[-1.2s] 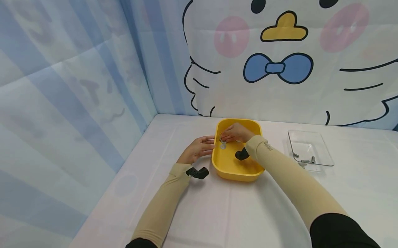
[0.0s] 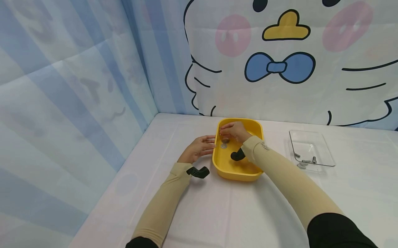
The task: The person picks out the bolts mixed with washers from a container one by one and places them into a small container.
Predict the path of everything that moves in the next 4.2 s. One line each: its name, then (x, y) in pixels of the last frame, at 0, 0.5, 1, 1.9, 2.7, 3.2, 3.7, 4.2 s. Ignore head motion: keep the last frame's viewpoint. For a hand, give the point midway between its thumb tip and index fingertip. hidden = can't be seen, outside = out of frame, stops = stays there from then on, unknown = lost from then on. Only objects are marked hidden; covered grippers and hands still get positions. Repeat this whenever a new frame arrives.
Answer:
small metal bolt: (220, 131) (220, 131) (221, 130) (228, 129) (245, 123) (257, 123) (274, 123) (293, 124)
right hand: (221, 130) (221, 130) (222, 131) (229, 129) (246, 124) (256, 123) (273, 122) (292, 123)

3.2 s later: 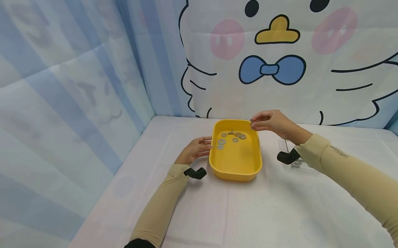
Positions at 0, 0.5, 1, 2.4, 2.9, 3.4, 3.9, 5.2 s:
small metal bolt: (251, 123) (267, 123) (285, 124) (315, 136) (314, 137) (312, 136) (287, 144) (287, 144)
right hand: (251, 123) (266, 122) (285, 123) (313, 136) (311, 136) (310, 136) (312, 133) (286, 116)

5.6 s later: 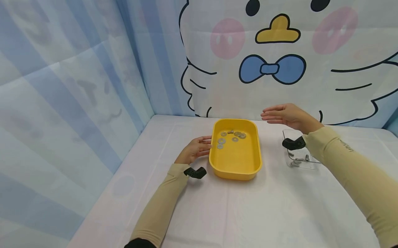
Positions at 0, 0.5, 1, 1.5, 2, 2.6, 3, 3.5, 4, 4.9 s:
small metal bolt: (230, 133) (230, 133) (230, 133) (230, 133) (229, 133) (222, 131) (219, 134) (218, 136) (218, 134) (217, 132)
right hand: (264, 112) (242, 118) (234, 123) (234, 128) (232, 130) (226, 129) (222, 130) (219, 131) stops

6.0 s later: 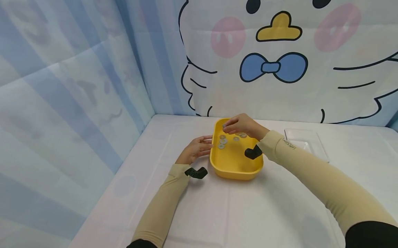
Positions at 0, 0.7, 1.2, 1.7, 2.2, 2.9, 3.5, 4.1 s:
small metal bolt: (225, 127) (240, 128) (264, 132) (289, 131) (303, 134) (311, 135) (307, 139) hidden
right hand: (225, 129) (240, 129) (263, 133) (286, 134) (301, 136) (306, 137) unknown

